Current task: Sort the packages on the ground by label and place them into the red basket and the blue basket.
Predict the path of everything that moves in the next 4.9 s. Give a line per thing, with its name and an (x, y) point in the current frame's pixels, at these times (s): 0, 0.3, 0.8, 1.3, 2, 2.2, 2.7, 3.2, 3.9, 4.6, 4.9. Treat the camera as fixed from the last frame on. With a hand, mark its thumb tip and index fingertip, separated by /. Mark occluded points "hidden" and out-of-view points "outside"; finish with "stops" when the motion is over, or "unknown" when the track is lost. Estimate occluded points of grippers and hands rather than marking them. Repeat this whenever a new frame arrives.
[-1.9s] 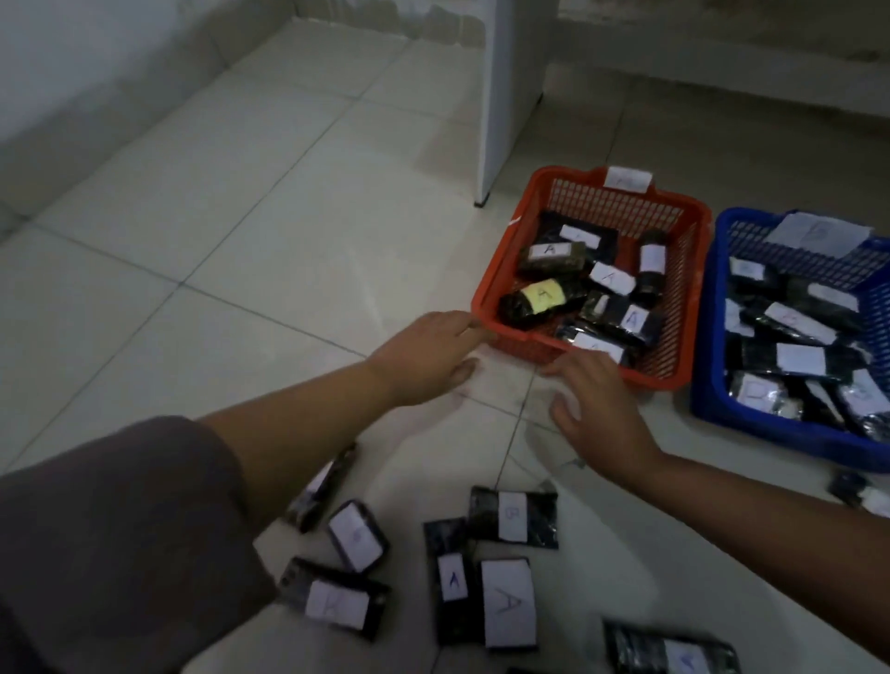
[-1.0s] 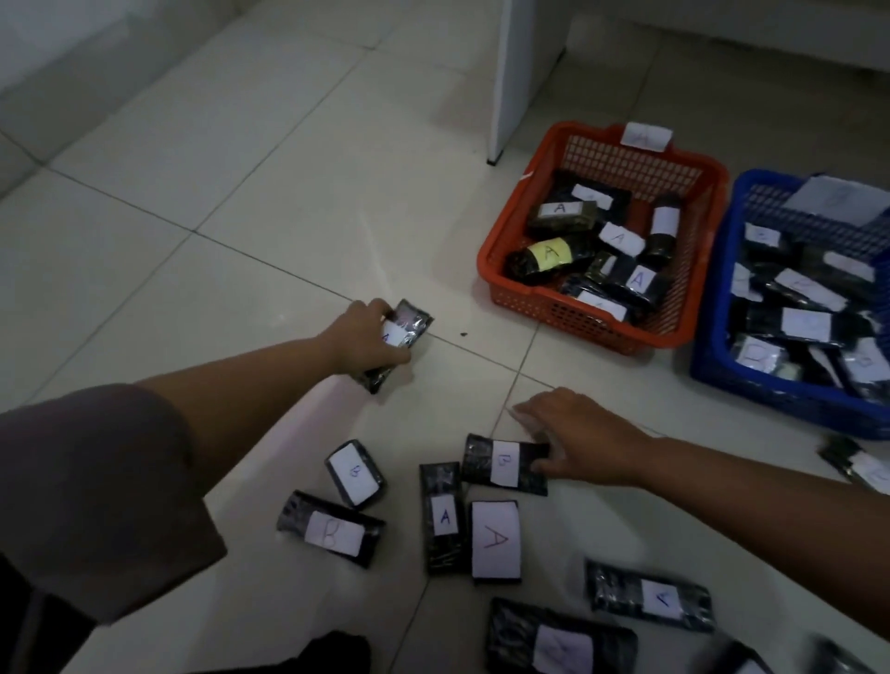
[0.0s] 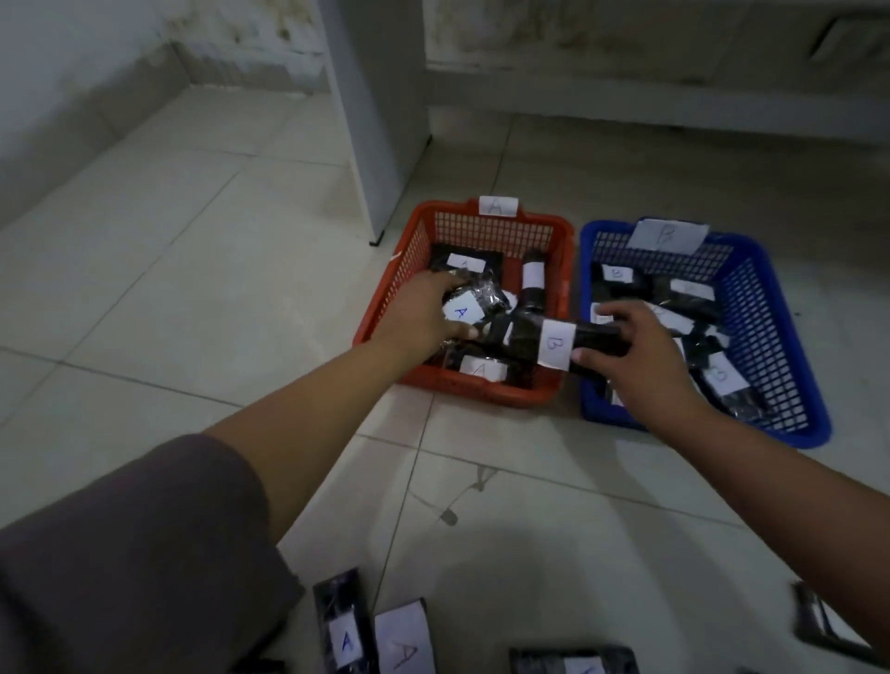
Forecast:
shiny black package with blue A label: (470, 306) (484, 317) (470, 334) (451, 337) stops
black package with blue B label: (553, 342) (588, 329) (675, 339) (625, 283) (604, 298) stops
narrow black package with small blue A label: (343, 632) (343, 632) (343, 632) (343, 632) (343, 632) (343, 632) (343, 632) (343, 632) (329, 501) (360, 365) (404, 291)
black box package with large red A label: (403, 641) (403, 641) (403, 641) (403, 641) (403, 641) (403, 641) (403, 641) (403, 641) (425, 629) (493, 405) (551, 301)
left hand: (477, 339)/(462, 283) (484, 335)/(473, 286) (473, 343)/(447, 323) (560, 359)/(560, 319) (594, 408)/(591, 371) (598, 408)/(605, 358) (360, 455)/(377, 447) (321, 651)/(383, 590) (304, 522)/(327, 472) (337, 366)/(349, 326) (384, 292)/(374, 250)
right hand: (571, 354)/(591, 311) (607, 317)/(626, 300) (699, 322)/(701, 301) (644, 271)/(659, 253) (612, 290)/(614, 279) (612, 290)/(613, 276) (475, 447)/(459, 427) (408, 602)/(385, 548) (403, 668)/(366, 599) (469, 433)/(487, 370) (528, 321)/(558, 275)

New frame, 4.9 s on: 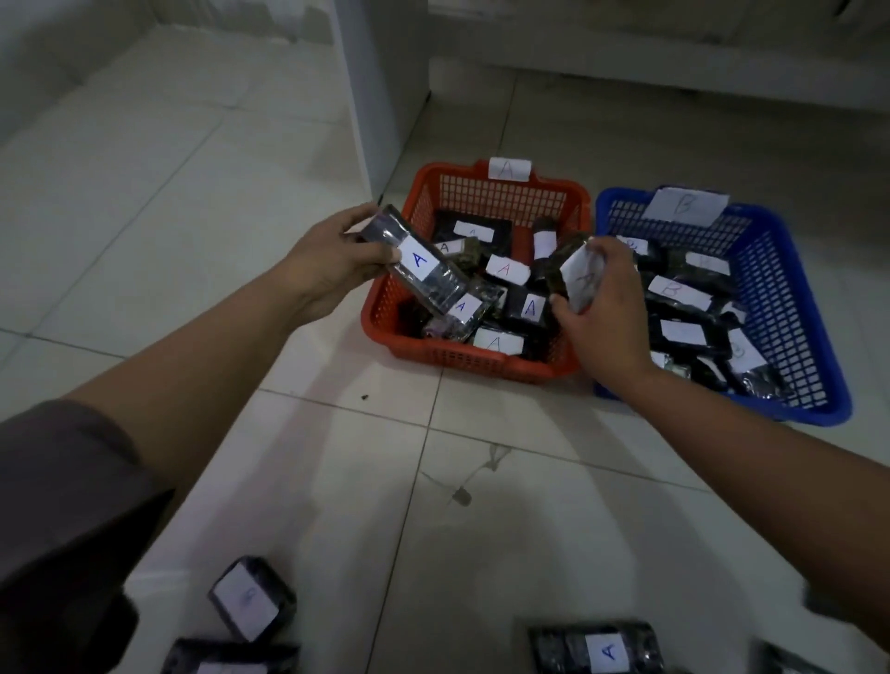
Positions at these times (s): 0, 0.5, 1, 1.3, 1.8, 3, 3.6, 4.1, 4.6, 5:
narrow black package with small blue A label: (417, 260) (471, 236) (485, 220) (484, 231) (490, 226) stops
black box package with large red A label: (576, 274) (539, 213) (522, 236) (523, 229) stops
small black package with blue B label: (250, 599) hidden hidden hidden hidden (252, 584) (162, 533) (275, 442) (553, 325) (641, 301)
black package with red B label: (231, 660) (231, 660) (231, 660) (231, 660) (231, 660) (231, 660) (226, 673) (394, 456) (721, 336) (769, 327)
left hand: (396, 261)/(383, 213) (459, 225)/(444, 198) (479, 200)/(470, 175) (478, 206)/(476, 201) (511, 248)/(495, 217) (238, 605)/(266, 550) (160, 562)/(159, 508) (277, 469)/(268, 422) (542, 346)/(547, 290) (641, 322)/(630, 281)
right hand: (552, 294)/(586, 245) (541, 238)/(540, 198) (545, 249)/(532, 217) (552, 239)/(537, 216) (544, 238)/(541, 233) (361, 638)/(336, 579) outside/(211, 619) (418, 485)/(394, 433) (735, 374)/(747, 325) (780, 353)/(776, 310)

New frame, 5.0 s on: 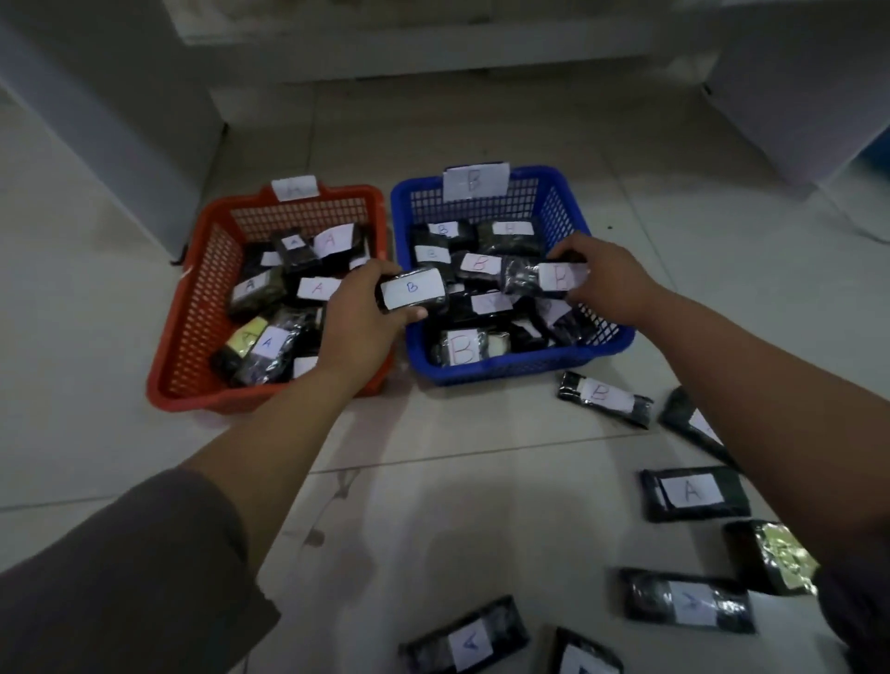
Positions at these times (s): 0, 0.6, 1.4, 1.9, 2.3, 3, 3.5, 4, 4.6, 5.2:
small black package with blue B label: (413, 290) (491, 239) (544, 235) stops
black package with red B label: (552, 277) (537, 333) stops
large black package with red A label: outside outside outside outside outside (370, 670) (288, 326) (267, 292) (221, 278) (231, 316)
long shiny black package with blue A label: (466, 641) (466, 641) (466, 641) (466, 641) (466, 641) (477, 520) (448, 217) (362, 248) (330, 268) (325, 315)
left hand: (424, 309)/(403, 273) (499, 250)/(486, 221) (525, 239)/(526, 206) (467, 578)/(478, 526) outside/(426, 664) outside/(371, 657) (292, 339)/(306, 306) (243, 308)/(246, 285) (210, 278)/(198, 289) (217, 326)/(214, 290)
right hand: (566, 299)/(551, 260) (554, 346)/(532, 315) (551, 322)/(548, 295) (543, 517)/(526, 489) outside/(505, 615) (497, 562)/(499, 504) (439, 270)/(472, 229) (352, 275)/(370, 228) (311, 299)/(322, 252) (315, 338)/(336, 316)

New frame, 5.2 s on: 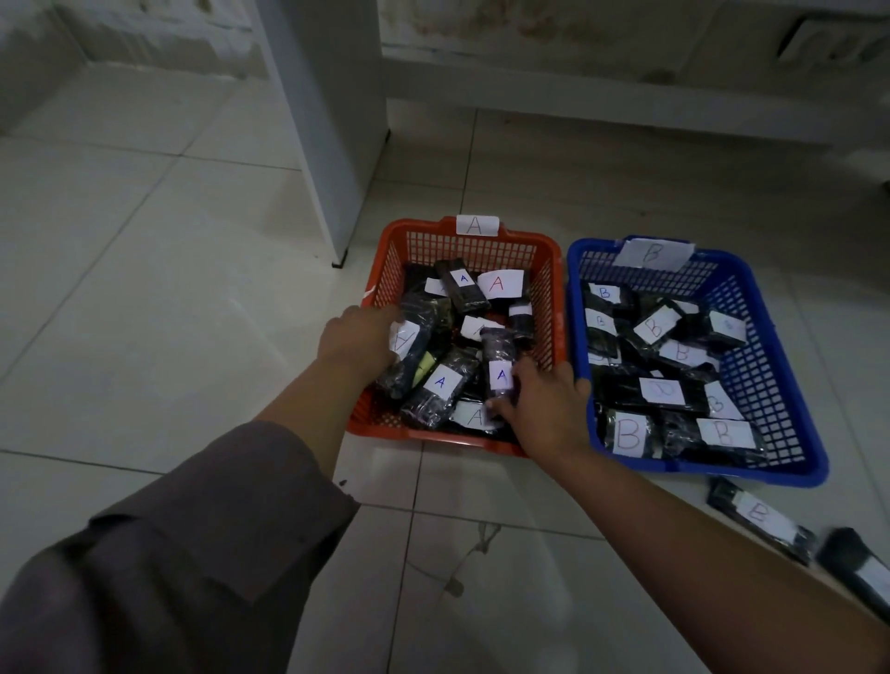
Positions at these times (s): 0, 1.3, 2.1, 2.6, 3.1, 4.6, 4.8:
small square package with black B label: hidden outside (733, 497) (639, 346) (636, 359) stops
long glossy dark package with blue A label: outside outside (796, 645) (793, 425) (728, 384) (464, 362) (443, 317)
left hand: (395, 354)/(395, 315) outside (709, 522)/(731, 450) (633, 371)/(635, 306) (634, 381)/(638, 330) (438, 372)/(442, 352) (423, 329)/(417, 317)
right hand: (492, 392)/(514, 374) outside outside/(778, 615) (772, 444)/(801, 390) (732, 404)/(753, 360) (515, 461)/(518, 440) (515, 443)/(518, 442)

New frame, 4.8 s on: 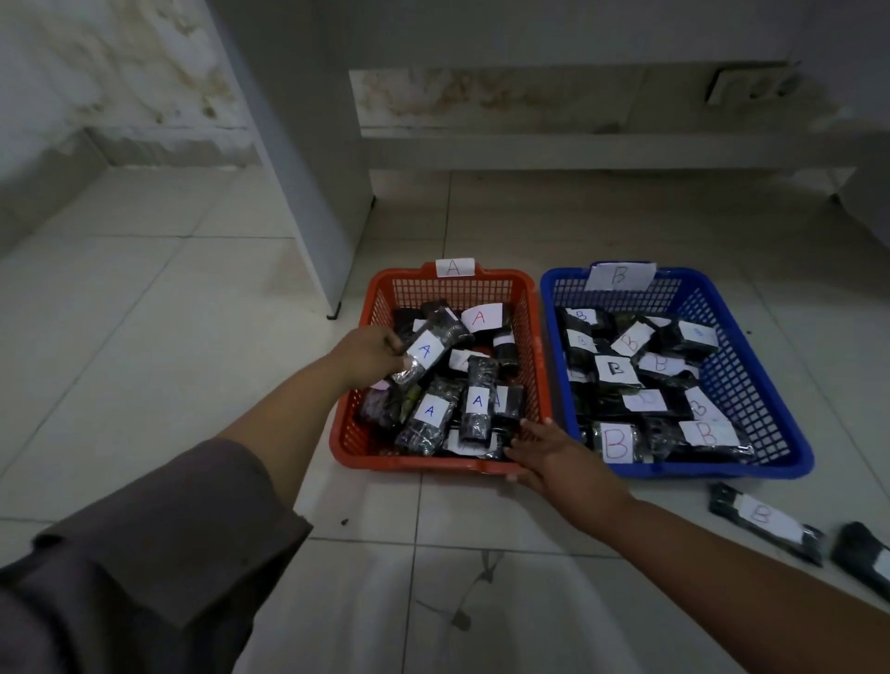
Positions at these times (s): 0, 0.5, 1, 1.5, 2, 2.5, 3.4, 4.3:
long glossy dark package with blue A label: (427, 349) (463, 359) stops
slim black package with red B label: (766, 521) (766, 521) (766, 521) (766, 521) (766, 521) (778, 535) (560, 365) (626, 405)
long black package with red A label: (866, 559) (866, 559) (866, 559) (866, 559) (866, 559) outside (772, 406) (713, 369)
left hand: (409, 362)/(402, 352) (451, 361)/(454, 351) (454, 369)/(461, 345) (627, 439)/(631, 423) (788, 566)/(814, 531) (759, 542)/(765, 510) (546, 388)/(548, 347) (617, 418)/(615, 381)
right hand: (503, 459)/(511, 463) (502, 465)/(508, 459) (503, 468)/(495, 443) (775, 519)/(765, 492) outside outside (774, 452)/(807, 402) (707, 401)/(750, 360)

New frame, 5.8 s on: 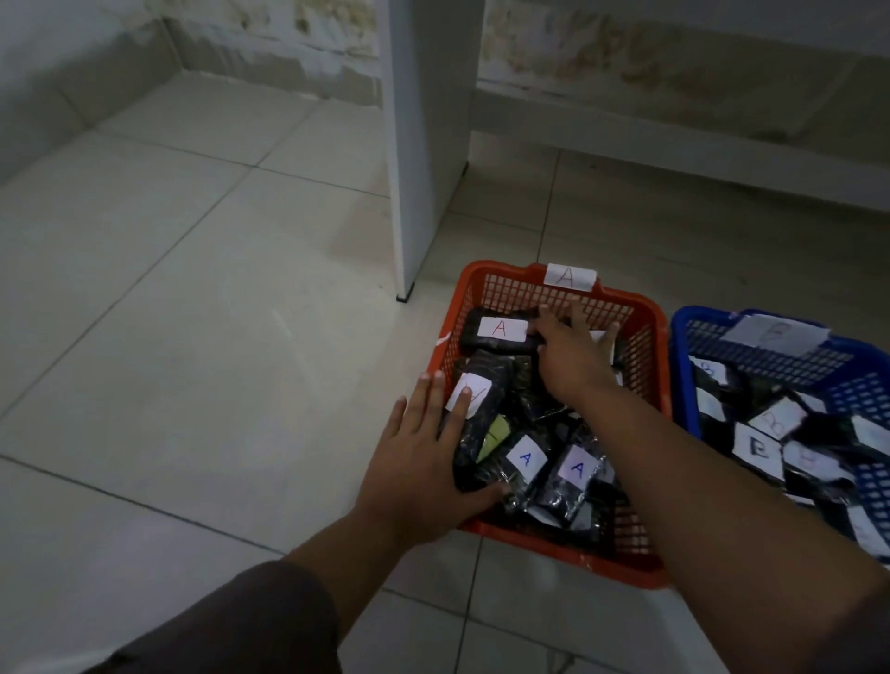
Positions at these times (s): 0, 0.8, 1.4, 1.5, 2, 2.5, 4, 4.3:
long black package with red A label: (508, 331) (566, 346) stops
flat black package with red A label: outside outside outside outside outside (812, 537) (550, 349) (565, 355)
black package with yellow B label: outside outside outside outside outside outside (818, 436) (793, 431)
left hand: (507, 482)/(462, 378) (814, 635)/(806, 610) outside outside outside (837, 622)/(821, 526) (554, 390)/(541, 331) (563, 389)/(558, 326)
right hand: (548, 346)/(528, 329) outside outside outside outside outside (803, 468)/(840, 410) (778, 456)/(823, 401)

